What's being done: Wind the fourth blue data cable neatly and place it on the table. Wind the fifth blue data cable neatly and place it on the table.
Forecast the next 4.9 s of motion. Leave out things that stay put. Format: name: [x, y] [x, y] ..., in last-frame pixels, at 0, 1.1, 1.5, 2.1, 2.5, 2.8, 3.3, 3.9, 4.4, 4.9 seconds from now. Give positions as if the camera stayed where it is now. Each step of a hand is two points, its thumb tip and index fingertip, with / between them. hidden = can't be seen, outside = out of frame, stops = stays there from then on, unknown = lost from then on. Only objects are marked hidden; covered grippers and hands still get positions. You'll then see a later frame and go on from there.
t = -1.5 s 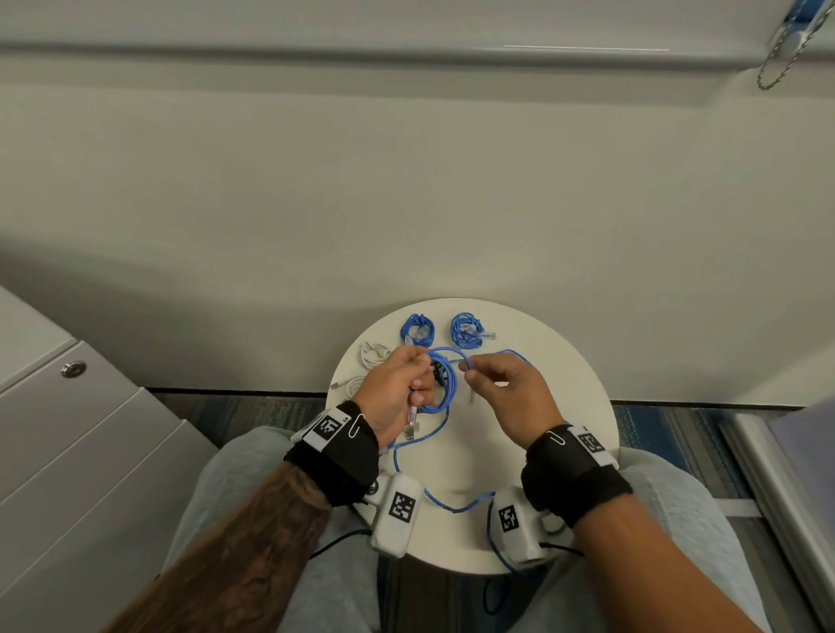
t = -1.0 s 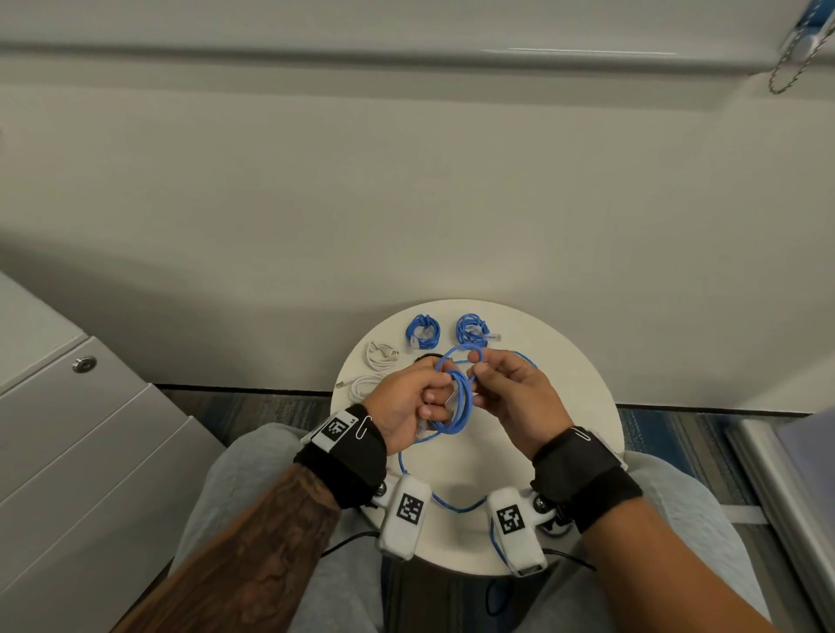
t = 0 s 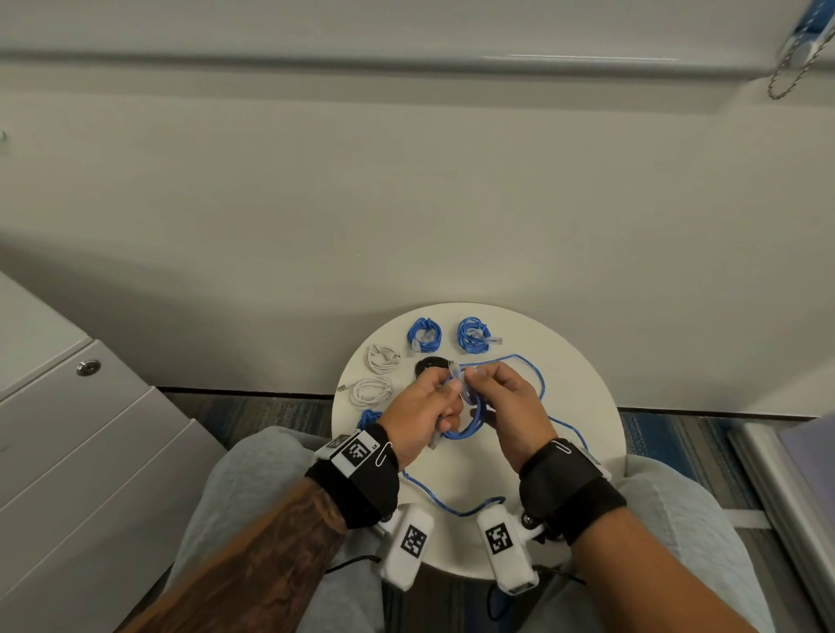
blue data cable: [467, 410] [458, 425] [469, 422] [450, 391] [450, 392] [445, 392] [411, 370] [442, 381] [483, 388] [483, 388]
blue data cable: [457, 512] [457, 512] [457, 512] [457, 512] [457, 512] [457, 512] [457, 512] [483, 413] [533, 388] [573, 344]
left hand: [455, 381]/[467, 384] [457, 381]/[470, 402] [462, 394]/[472, 412] [439, 367]/[456, 369] [438, 365]/[449, 367] [442, 374]/[453, 359] [405, 346]/[412, 343] [441, 361]/[439, 357] [501, 337]/[510, 365] [492, 347]/[509, 348]
right hand: [466, 371]/[467, 380] [476, 374]/[466, 378] [524, 341]/[516, 344] [469, 382]/[456, 379] [440, 395]/[435, 395] [455, 384]/[450, 381] [471, 358]/[470, 373] [553, 364]/[549, 352] [579, 351]/[581, 336] [525, 390]/[500, 408]

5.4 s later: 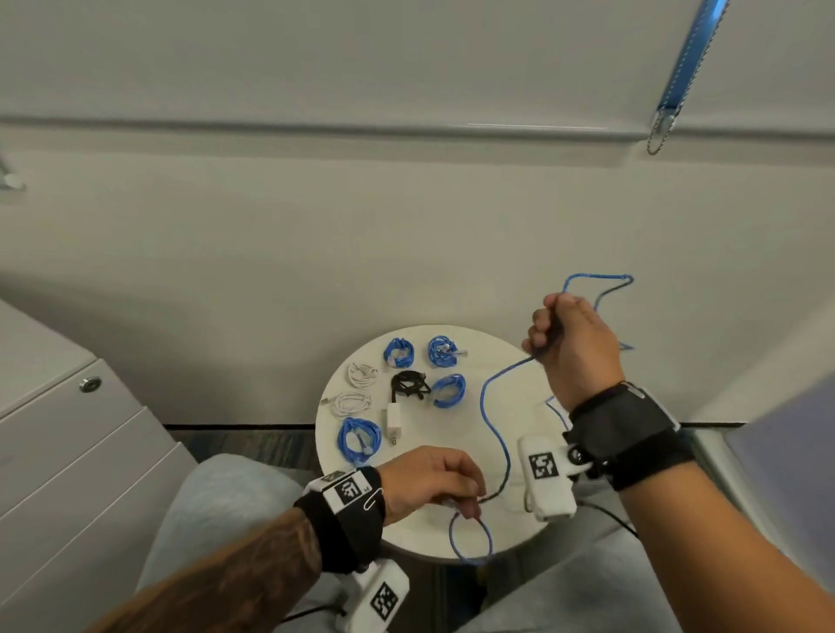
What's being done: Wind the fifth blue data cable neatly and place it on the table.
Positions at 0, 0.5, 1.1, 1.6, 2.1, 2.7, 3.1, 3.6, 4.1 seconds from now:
blue data cable: [506, 371] [511, 373] [455, 370] [450, 362] [482, 350] [408, 387] [454, 365] [406, 374] [447, 361]
left hand: [477, 482]/[484, 488] [442, 455]/[453, 461] [448, 378]/[434, 401] [410, 314]/[392, 359] [407, 368]/[409, 376] [403, 330]/[417, 328] [443, 372]/[462, 383] [400, 338]/[412, 329] [437, 366]/[462, 374]
right hand: [563, 300]/[549, 305] [566, 314]/[552, 319] [452, 405]/[449, 364] [468, 358]/[459, 358] [506, 328]/[518, 341] [416, 418]/[404, 414] [466, 346]/[471, 345] [419, 421]/[416, 428] [468, 334]/[465, 342]

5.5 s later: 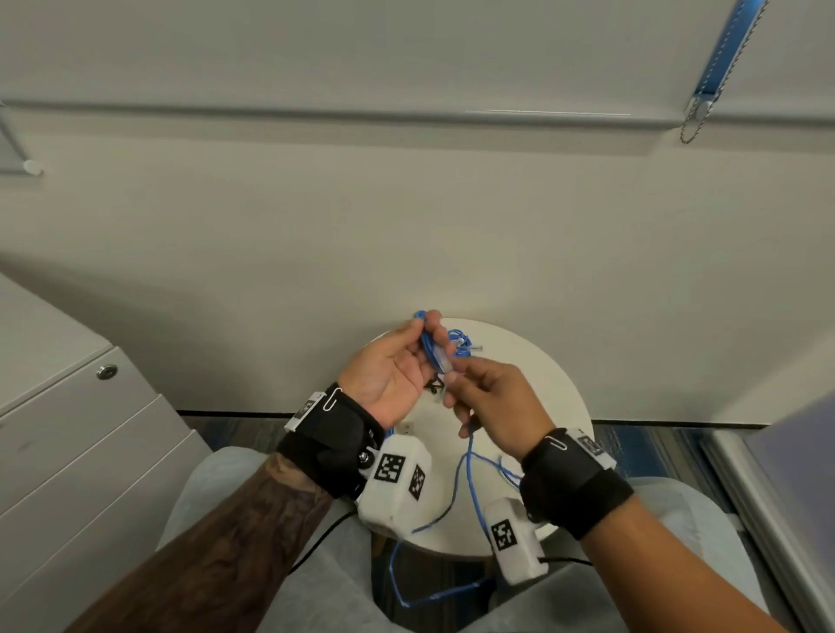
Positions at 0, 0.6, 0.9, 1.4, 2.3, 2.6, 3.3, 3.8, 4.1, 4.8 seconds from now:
blue data cable: [436, 358] [447, 380] [438, 357] [419, 352] [440, 378] [416, 348] [448, 385] [436, 345] [411, 346] [459, 386]
left hand: [421, 323]/[440, 318] [439, 363]/[460, 378] [432, 335]/[452, 333] [421, 339]/[434, 338] [436, 356]/[463, 365] [401, 322]/[424, 320] [447, 364]/[466, 378] [430, 321]/[454, 320] [391, 315]/[412, 316] [453, 358]/[453, 392]
right hand: [449, 375]/[439, 375] [466, 343]/[462, 361] [461, 370]/[441, 373] [431, 392]/[450, 415] [467, 350]/[452, 363] [430, 391]/[442, 418] [465, 360]/[464, 354] [463, 358]/[449, 375] [431, 393]/[451, 421] [469, 355]/[474, 359]

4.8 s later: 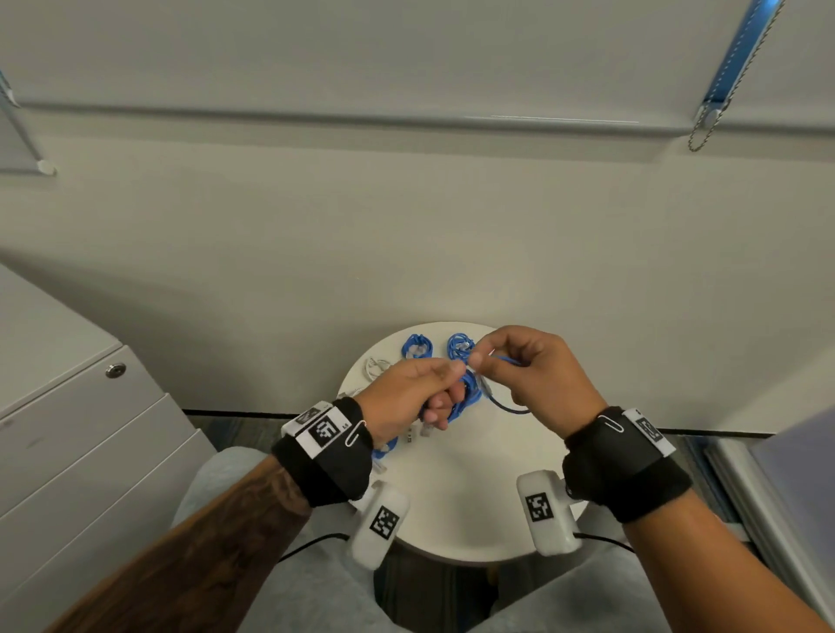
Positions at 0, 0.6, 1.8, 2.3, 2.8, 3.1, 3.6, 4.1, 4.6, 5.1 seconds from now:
blue data cable: [466, 390] [451, 388] [445, 441] [450, 445] [448, 454] [448, 455] [460, 464] [443, 439] [444, 446] [448, 447]
left hand: [460, 362]/[459, 396] [440, 349]/[451, 378] [431, 406]/[433, 427] [436, 418]/[446, 440] [452, 433]/[453, 445] [455, 430]/[459, 435] [462, 442]/[472, 452] [435, 413]/[452, 414] [446, 420]/[458, 418] [449, 426]/[460, 419]
right hand: [476, 360]/[480, 363] [457, 382]/[464, 397] [476, 414]/[465, 401] [452, 414]/[455, 431] [478, 396]/[468, 397] [458, 416]/[451, 432] [525, 370]/[519, 379] [464, 424]/[456, 421] [442, 422]/[443, 416] [458, 404]/[466, 426]

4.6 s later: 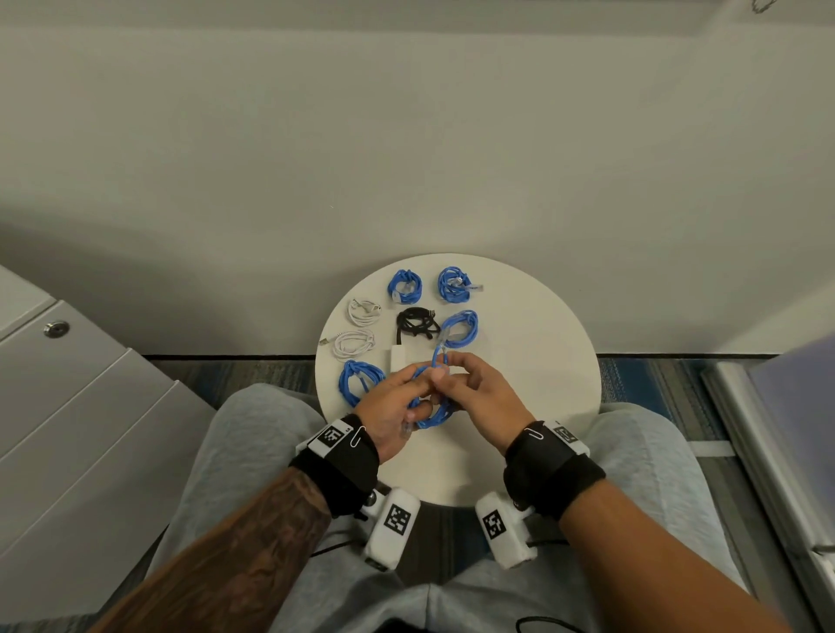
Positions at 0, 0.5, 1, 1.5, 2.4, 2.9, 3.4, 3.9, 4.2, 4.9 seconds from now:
blue data cable: [434, 397] [439, 397] [429, 397] [439, 410] [439, 385] [447, 398] [444, 390] [441, 380] [441, 380] [453, 380]
left hand: [435, 370]/[449, 365] [440, 375]/[452, 365] [435, 376]/[439, 370] [453, 385]/[449, 394] [430, 370]/[440, 360] [438, 380]/[447, 354] [439, 365]/[440, 356] [434, 353]/[429, 349] [432, 345]/[434, 362] [379, 313]/[382, 317]
right hand: [431, 372]/[433, 363] [449, 351]/[459, 373] [444, 362]/[443, 382] [470, 336]/[476, 351] [462, 364]/[451, 363] [450, 364]/[430, 384] [454, 392]/[447, 395] [450, 371]/[449, 365] [457, 369]/[451, 361] [459, 370]/[473, 375]

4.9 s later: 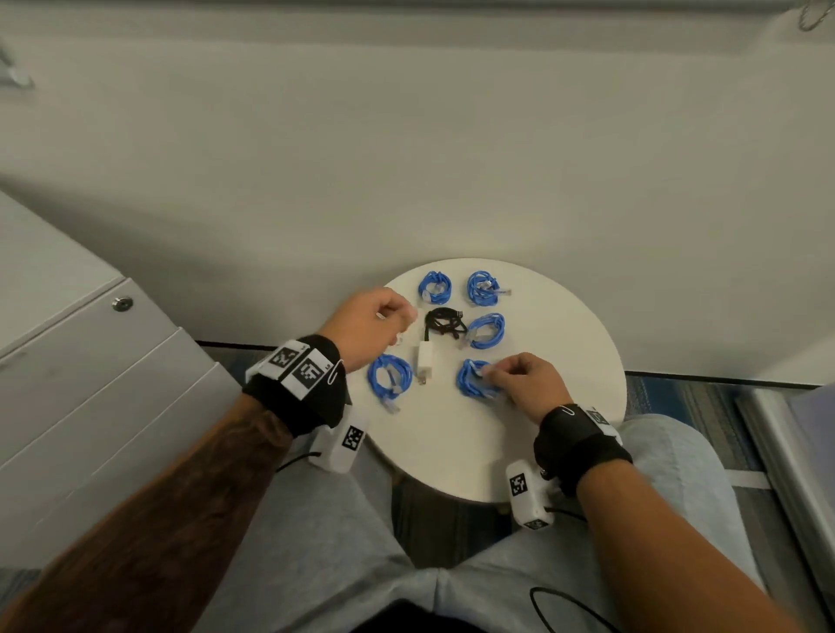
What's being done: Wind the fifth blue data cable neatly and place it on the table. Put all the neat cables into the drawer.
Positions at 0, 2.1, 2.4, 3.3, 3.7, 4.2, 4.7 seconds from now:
white cabinet drawer with lock: [76, 359] hidden hidden [110, 532] stops
coiled white cable: [392, 307] [392, 307] [392, 307] [392, 307] [402, 307] [206, 279] [146, 471]

